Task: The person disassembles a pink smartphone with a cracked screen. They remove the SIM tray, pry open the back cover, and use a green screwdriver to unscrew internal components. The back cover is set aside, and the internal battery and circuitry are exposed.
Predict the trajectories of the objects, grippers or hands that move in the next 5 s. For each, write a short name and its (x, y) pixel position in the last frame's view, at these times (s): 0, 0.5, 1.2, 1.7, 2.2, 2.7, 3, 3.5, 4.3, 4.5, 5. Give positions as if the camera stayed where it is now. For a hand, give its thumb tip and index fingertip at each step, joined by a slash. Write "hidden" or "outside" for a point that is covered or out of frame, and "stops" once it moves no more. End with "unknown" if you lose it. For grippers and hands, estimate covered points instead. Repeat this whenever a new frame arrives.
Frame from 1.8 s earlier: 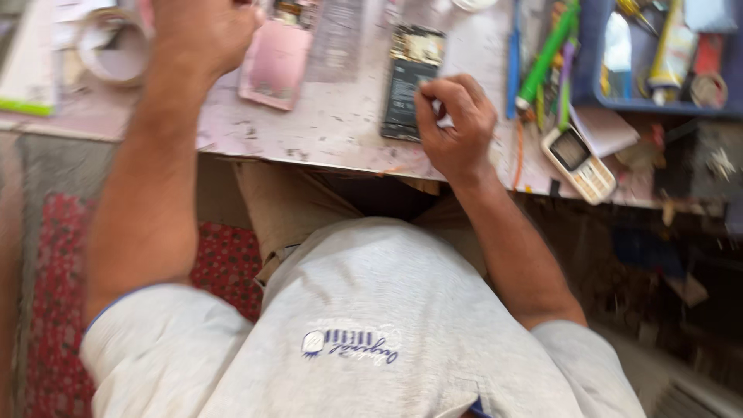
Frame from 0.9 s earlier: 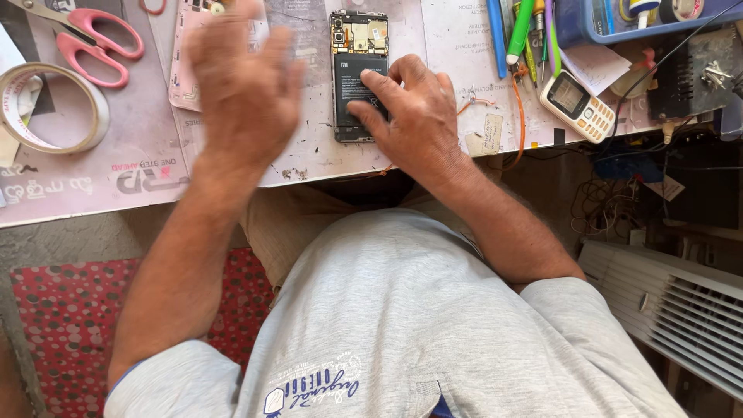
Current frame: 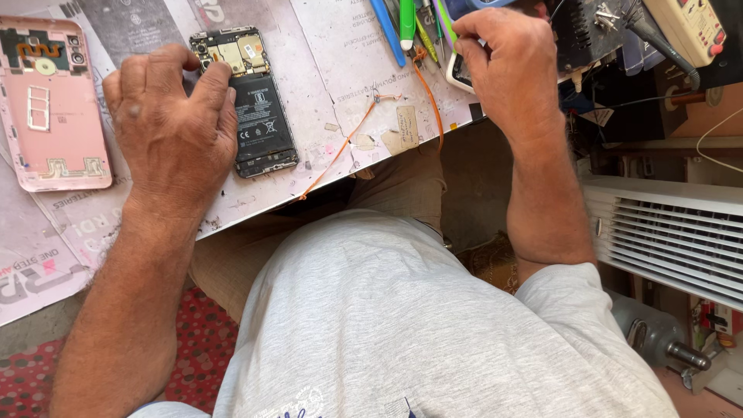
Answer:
green utility knife: (407, 20) (407, 20) outside outside outside (406, 5) stops
left hand: (222, 100)/(221, 84) (225, 102)/(222, 85) (230, 105)/(221, 88) (233, 105)/(224, 86) (232, 104)/(224, 86) (232, 99)/(226, 82) stops
right hand: (461, 41)/(462, 31) (468, 28)/(465, 15) (426, 15)/(425, 3) (450, 18)/(450, 10) (418, 26)/(417, 14) (469, 12)/outside (499, 17)/outside (414, 65)/(423, 41) (476, 26)/(480, 11) (500, 25)/(502, 8) (461, 39)/(466, 23)

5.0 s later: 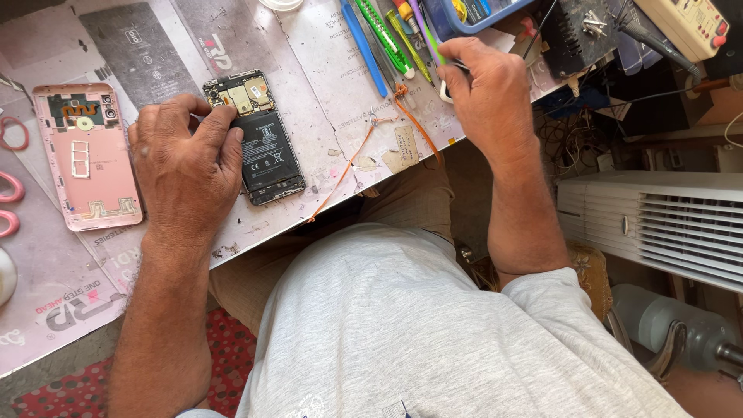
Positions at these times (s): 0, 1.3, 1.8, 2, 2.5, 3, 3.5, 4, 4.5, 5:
green utility knife: (384, 35) (407, 46) (365, 126) (356, 108) (311, 69) (319, 75) stops
yellow-green precision screwdriver: (410, 48) (410, 48) (410, 48) (410, 48) (410, 48) (403, 39) (394, 29) (316, 56) (274, 54) (308, 32)
opened smartphone with exposed battery: (257, 137) (257, 142) (257, 142) (257, 142) (257, 142) (257, 142) (257, 142) (269, 134) (278, 128) (281, 140)
right hand: (439, 62)/(443, 47) (408, 57)/(407, 50) (357, 107)/(340, 103) (350, 94)/(351, 104) (323, 84)/(300, 49) (362, 57)/(360, 26) (387, 47)/(385, 33) (300, 19)/(306, 34) (267, 25)/(270, 19) (296, 38)/(297, 19)

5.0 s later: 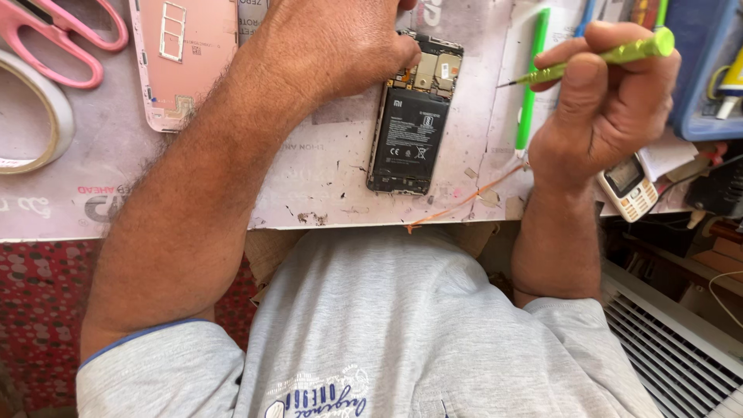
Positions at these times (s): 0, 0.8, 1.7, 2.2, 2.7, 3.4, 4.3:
green utility knife: (532, 84) (532, 84) (532, 84) (532, 84) (532, 84) (532, 84) (553, 48)
yellow-green precision screwdriver: (592, 62) (589, 67) (543, 46) (549, 34) (516, 67) (501, 79) (501, 79)
opened smartphone with exposed battery: (414, 114) (417, 113) (432, 119) (437, 118) (433, 106) (424, 104) (427, 102)
left hand: (406, 55)/(398, 17) (408, 50)/(395, 12) (410, 31)/outside (416, 36)/outside (421, 33)/outside (418, 43)/(409, 3) (427, 44)/outside
right hand: (587, 67)/(594, 36) (577, 76)/(590, 45) (519, 62)/(548, 50) (522, 60)/(558, 21) (499, 68)/(509, 27) (484, 79)/(480, 36) (552, 82)/(575, 48)

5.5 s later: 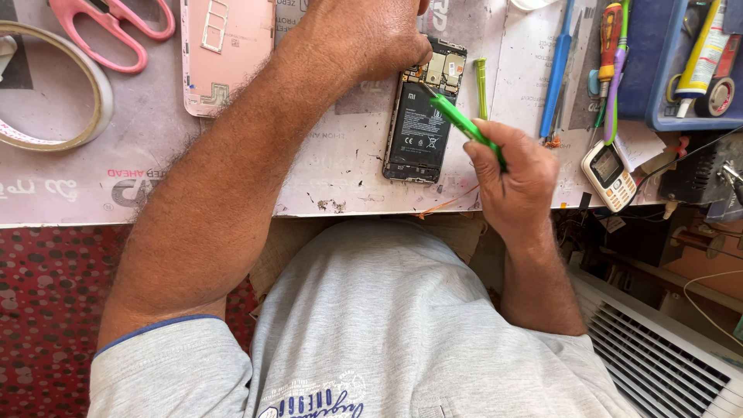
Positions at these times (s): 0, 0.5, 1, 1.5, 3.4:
green utility knife: (467, 125) (455, 112) (454, 110) (457, 108) (485, 102)
opened smartphone with exposed battery: (425, 110) (423, 109) (424, 110) (427, 111) (425, 94)
right hand: (467, 140)/(478, 119) (460, 127)/(473, 113) (461, 125)/(475, 112) (460, 125)/(476, 112) (483, 118)/(509, 115)

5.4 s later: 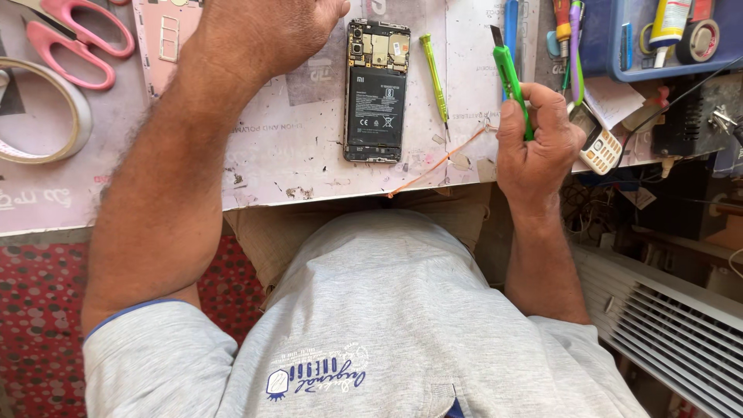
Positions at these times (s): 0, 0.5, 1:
green utility knife: (511, 87) (507, 63) (480, 71)
right hand: (515, 102)/(522, 91) (514, 94)/(517, 62) (474, 94)/(489, 62)

